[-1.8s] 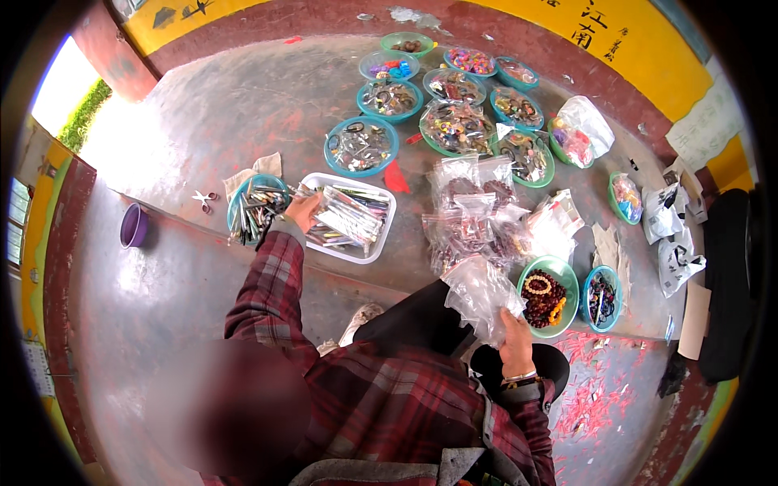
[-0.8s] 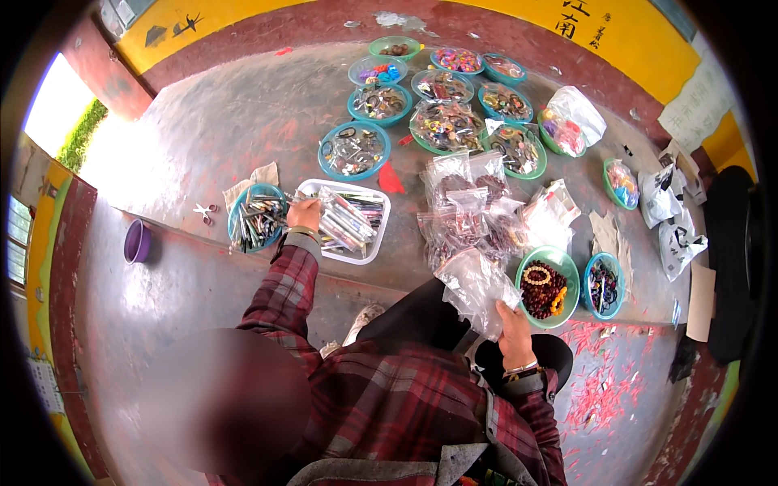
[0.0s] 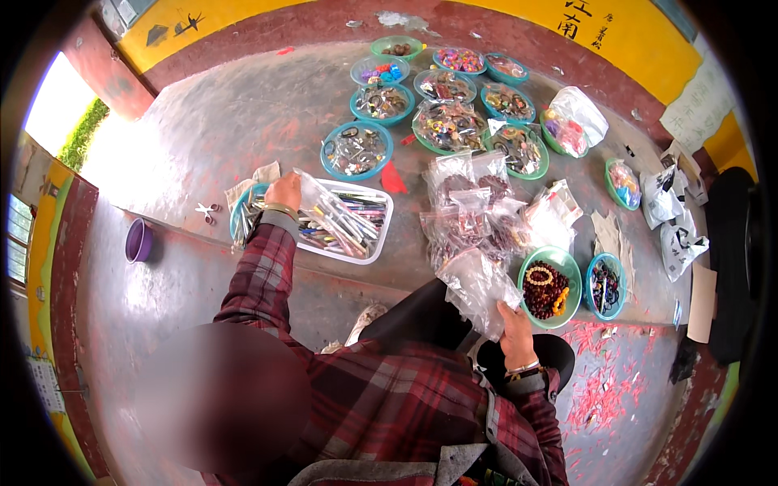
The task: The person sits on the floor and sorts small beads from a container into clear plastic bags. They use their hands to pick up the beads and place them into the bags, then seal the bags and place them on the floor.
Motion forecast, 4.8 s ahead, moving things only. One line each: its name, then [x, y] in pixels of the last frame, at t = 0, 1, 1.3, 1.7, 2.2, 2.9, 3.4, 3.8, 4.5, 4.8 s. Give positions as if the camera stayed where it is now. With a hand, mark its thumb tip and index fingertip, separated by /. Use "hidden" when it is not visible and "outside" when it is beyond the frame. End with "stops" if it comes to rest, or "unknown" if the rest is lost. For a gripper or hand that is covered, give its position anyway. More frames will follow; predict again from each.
stack of clear zip bags: [479, 289] [478, 288] [479, 289] [478, 289] [479, 283] [500, 289] [497, 297] [503, 304] [488, 318] [490, 318]
single clear zip bag: [328, 207] [317, 187] [318, 183] [306, 175] [376, 215] [498, 279] [498, 288] [506, 296] hidden hidden
left hand: [297, 176]/[296, 177] [291, 176]/[290, 171] [285, 176]/[285, 172] [275, 168]/[278, 165] [364, 215]/[368, 202] [493, 302]/[498, 283] [478, 289]/[487, 281] [491, 305]/[498, 287] [482, 299]/[485, 297] [477, 292]/[479, 292]
right hand: [500, 304]/[498, 301] [500, 303]/[496, 299] [500, 304]/[496, 299] [500, 303]/[495, 300] [498, 302]/[496, 293] [509, 301]/[498, 296] [505, 303]/[512, 285] [512, 304]/[530, 285] [507, 311]/[514, 303] [511, 317]/[518, 311]

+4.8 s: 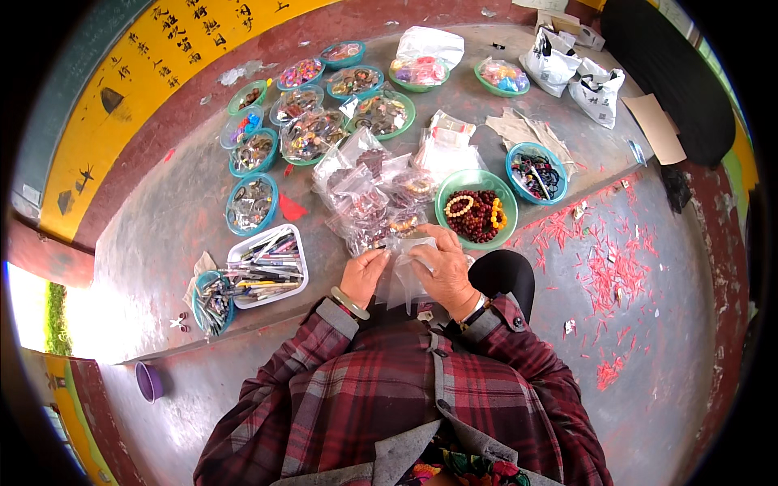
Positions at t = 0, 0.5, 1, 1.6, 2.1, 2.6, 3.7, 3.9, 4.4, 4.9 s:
stack of clear zip bags: [406, 272] [410, 280] [411, 290] [413, 287] [413, 295] [406, 277] [397, 267] [393, 279] [400, 267] [403, 265]
left hand: [385, 258]/[391, 256] [393, 269]/[396, 262] [390, 273]/[396, 266] [396, 276]/[395, 266] [395, 283]/[398, 271] [374, 265]/[375, 260] [330, 252]/[333, 238] [339, 250]/[374, 248] [335, 251]/[378, 246] [375, 283]/[360, 238]
right hand: [418, 260]/[416, 252] [414, 263]/[414, 251] [411, 272]/[411, 259] [413, 265]/[415, 246] [411, 277]/[406, 256] [423, 255]/[427, 249] [443, 250]/[437, 250] [439, 264]/[432, 265] [446, 242]/[440, 247] [446, 244]/[440, 251]

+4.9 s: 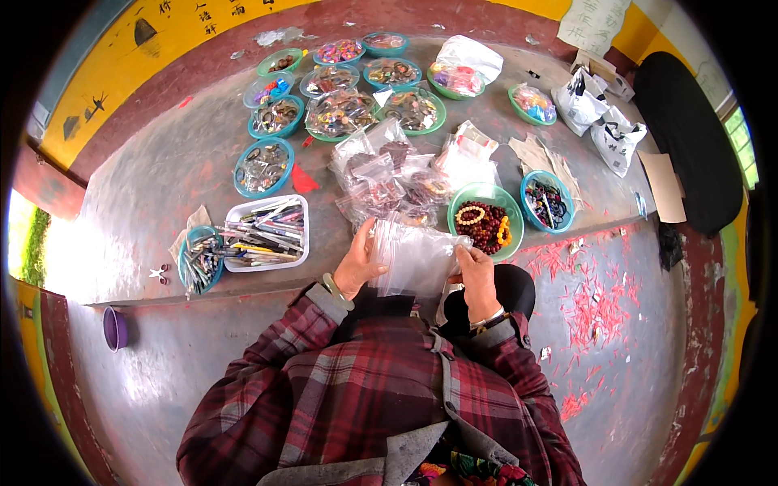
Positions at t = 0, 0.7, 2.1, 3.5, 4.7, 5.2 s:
stack of clear zip bags: [415, 259] [412, 251] [417, 264] [413, 262] [407, 284] [418, 271]
left hand: [389, 270]/[377, 223] [390, 268]/[376, 228] [389, 267]/[386, 248] [371, 240]/[365, 245] [371, 260]/[368, 250] [371, 250]/[371, 243]
right hand: [459, 247]/[451, 253] [460, 248]/[452, 249] [465, 247]/[457, 248] [456, 251]/[458, 261] [456, 275]/[453, 274] [459, 262]/[450, 250]

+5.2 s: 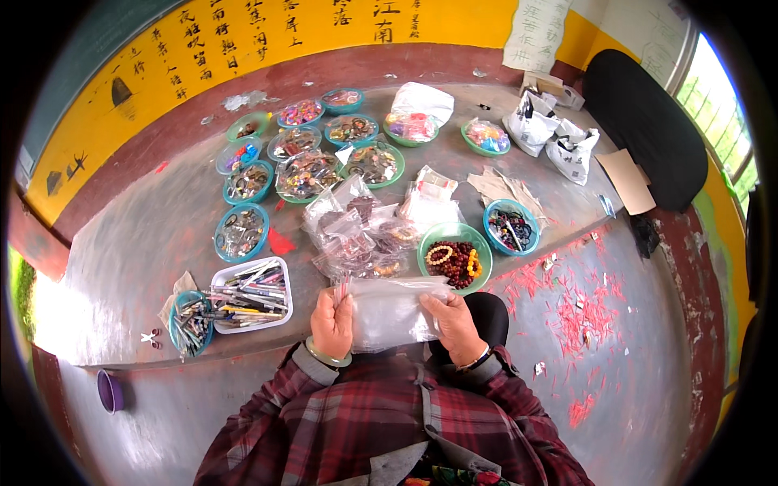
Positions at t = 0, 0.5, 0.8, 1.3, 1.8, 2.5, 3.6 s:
stack of clear zip bags: [391, 312] [386, 310] [389, 307] [397, 313] [399, 313] [369, 295] [440, 198]
left hand: [347, 300]/[346, 293] [341, 296]/[339, 294] [354, 298]/[358, 286] [364, 306]/[365, 301] [367, 304]/[368, 297] [334, 296]/[337, 295] [420, 194]/[420, 200]
right hand: [427, 298]/[419, 289] [426, 294]/[430, 307] [429, 296]/[426, 297] [434, 295]/[432, 306] [440, 293]/[440, 305] [453, 294]/[449, 296] [488, 312]/[489, 304]

